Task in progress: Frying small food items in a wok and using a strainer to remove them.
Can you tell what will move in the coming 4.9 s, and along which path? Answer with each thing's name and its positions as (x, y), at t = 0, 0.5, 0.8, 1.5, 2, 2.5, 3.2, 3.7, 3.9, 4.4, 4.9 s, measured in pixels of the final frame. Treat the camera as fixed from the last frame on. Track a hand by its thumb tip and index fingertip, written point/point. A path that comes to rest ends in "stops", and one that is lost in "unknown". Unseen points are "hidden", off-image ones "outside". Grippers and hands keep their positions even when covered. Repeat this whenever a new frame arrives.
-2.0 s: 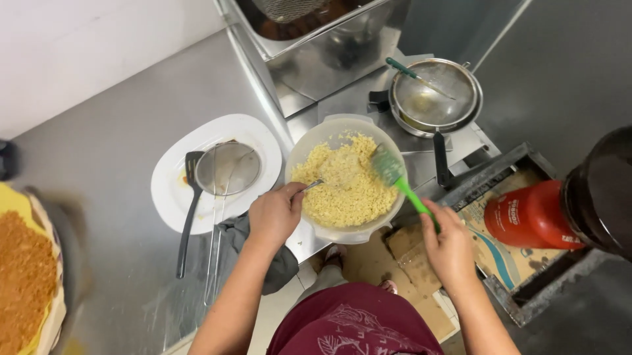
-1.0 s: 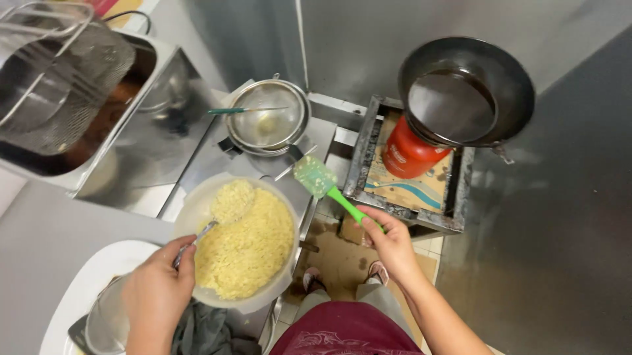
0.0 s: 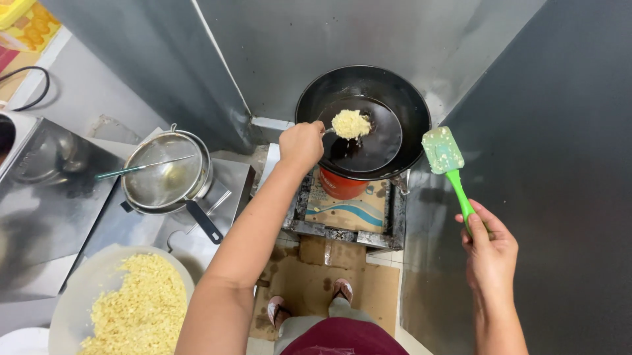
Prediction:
metal serving spoon: (332, 129) (335, 118) (320, 118) (343, 106) (219, 179) (61, 351) (118, 325) (134, 318) (130, 324) (127, 327) (112, 332)
green silicone spatula: (453, 176) (459, 175) (459, 175) (458, 186) (365, 191) (232, 241) (194, 265) (147, 277) (145, 278) (160, 269) (168, 263)
left hand: (315, 136)/(321, 135) (321, 128)/(322, 127) (296, 135)/(303, 131) (317, 135)/(327, 125) (195, 209)/(200, 201) outside (113, 344)/(122, 336) (118, 336)/(127, 331) (114, 345)/(122, 336) (115, 346)/(123, 338) outside/(105, 349)
right hand: (471, 214)/(469, 202) (476, 212)/(474, 201) (476, 213)/(474, 201) (475, 225)/(474, 212) (389, 228)/(388, 213) (268, 263)/(263, 249) (216, 293)/(217, 270) (178, 292)/(177, 275) (176, 294)/(176, 278) (188, 287)/(185, 269) (199, 282)/(194, 266)

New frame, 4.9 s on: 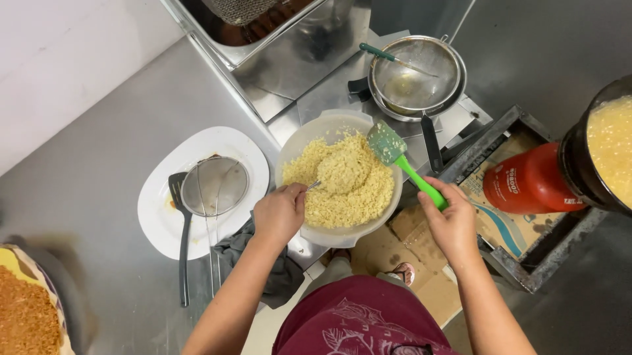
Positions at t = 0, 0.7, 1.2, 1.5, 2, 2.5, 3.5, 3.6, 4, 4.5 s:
metal serving spoon: (319, 183) (309, 179) (349, 159) (465, 133) outside outside outside outside outside (337, 153)
green silicone spatula: (403, 163) (391, 176) (399, 176) (486, 171) outside outside outside outside outside (579, 173)
left hand: (303, 195)/(305, 192) (289, 192)/(293, 189) (325, 170)/(325, 169) (435, 135)/(431, 136) outside (606, 135)/(626, 136) outside outside (599, 131)/(591, 128) (319, 174)/(320, 174)
right hand: (420, 196)/(424, 181) (409, 206)/(412, 191) (415, 207)/(418, 192) (495, 207)/(503, 193) outside outside outside outside outside (596, 216)/(603, 197)

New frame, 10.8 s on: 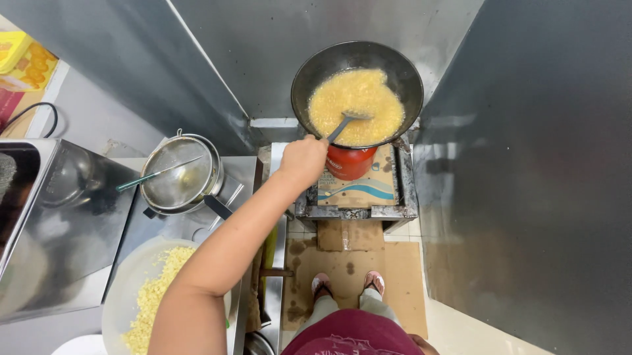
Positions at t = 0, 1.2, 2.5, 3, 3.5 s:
black slotted turner: (339, 129) (337, 106) (316, 135) (334, 115) (347, 104)
left hand: (309, 159)/(321, 150) (320, 127)/(322, 126) (285, 148)/(285, 154) (313, 137)/(315, 139) (327, 133)/(333, 126)

